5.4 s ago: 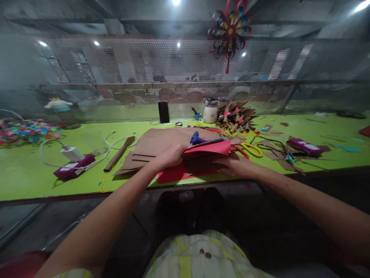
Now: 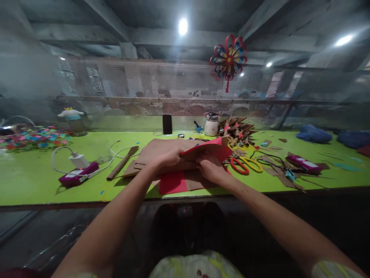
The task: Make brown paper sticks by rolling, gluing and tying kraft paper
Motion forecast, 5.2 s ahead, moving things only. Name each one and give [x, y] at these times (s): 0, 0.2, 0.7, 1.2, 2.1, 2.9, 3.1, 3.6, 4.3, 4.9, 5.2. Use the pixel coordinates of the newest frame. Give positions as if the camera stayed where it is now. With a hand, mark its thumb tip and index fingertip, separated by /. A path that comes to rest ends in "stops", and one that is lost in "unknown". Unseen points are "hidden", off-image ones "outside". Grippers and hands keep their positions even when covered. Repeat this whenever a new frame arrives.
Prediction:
small brown kraft paper square: [195, 177] [195, 178] [206, 187] [194, 176] [205, 177] hidden hidden hidden hidden hidden hidden
stack of brown, red and blue paper sheets: [176, 152] [175, 152] [176, 152] [175, 152] hidden [179, 160] [180, 161] [178, 158] [175, 155] stops
right hand: [199, 165]/[198, 163] [206, 173]/[206, 178] [225, 187]/[217, 189] [205, 172]/[202, 175] [234, 178]/[231, 175] [222, 163]/[220, 161] [223, 157]/[221, 157] [230, 168]/[227, 164] [219, 161]/[219, 163] [215, 151]/[213, 152] [225, 148]/[221, 147]

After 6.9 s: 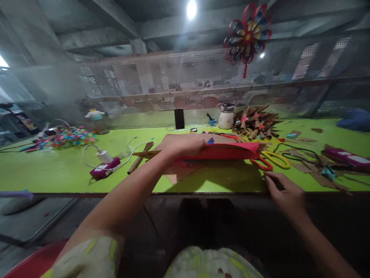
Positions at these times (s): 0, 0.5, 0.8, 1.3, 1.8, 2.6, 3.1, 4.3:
stack of brown, red and blue paper sheets: [199, 148] [200, 146] [199, 145] [198, 144] [199, 143] [199, 145] [195, 151] [190, 152]
small gray card: [190, 164] [190, 164] [190, 164] [188, 162] [191, 162] [193, 172] [201, 176] [201, 176]
left hand: [203, 152]/[200, 153] [202, 145]/[204, 148] [204, 143]/[204, 145] [200, 144]/[204, 146] [201, 142]/[204, 144] [200, 145]/[204, 147] [202, 166]/[205, 168] [200, 161]/[205, 161]
right hand: [267, 178]/[265, 174] [266, 179]/[263, 175] [259, 179]/[256, 177] [189, 176]/[190, 164] [195, 174]/[196, 166] [201, 182]/[199, 176] [234, 185]/[229, 182] [216, 192]/[212, 181]

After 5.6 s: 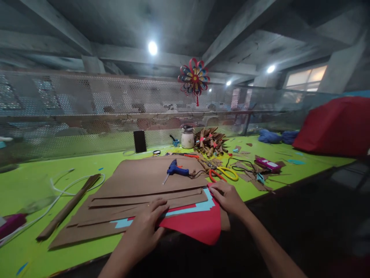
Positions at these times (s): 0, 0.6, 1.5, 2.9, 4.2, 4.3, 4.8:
left hand: [161, 224]/[171, 208] [160, 223]/[170, 207] [160, 223]/[169, 208] [164, 208]/[169, 208] [161, 218]/[167, 220] [161, 219]/[167, 221] [162, 217]/[162, 222]
right hand: [212, 189]/[209, 191] [212, 189]/[209, 191] [212, 188]/[208, 192] [213, 191]/[210, 193] [187, 170]/[187, 172] [187, 169]/[187, 171] [188, 177]/[187, 179]

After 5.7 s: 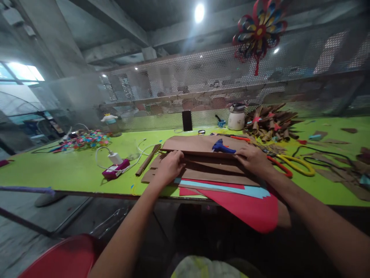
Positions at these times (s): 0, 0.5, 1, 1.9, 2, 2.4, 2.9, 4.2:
stack of brown, red and blue paper sheets: [203, 164] [202, 163] [200, 160] [198, 159] stops
left hand: [184, 163]/[183, 160] [195, 171]/[197, 167] [187, 157]/[194, 154] [191, 157]/[192, 154] [191, 157]/[191, 154] [191, 156]/[191, 153] [191, 157]/[192, 156] [179, 157]/[182, 158]
right hand: [235, 156]/[234, 157] [235, 154]/[233, 156] [218, 165]/[212, 163] [256, 178]/[260, 185] [234, 177]/[231, 176] [240, 185]/[242, 169] [259, 196]/[252, 185] [236, 173]/[234, 170]

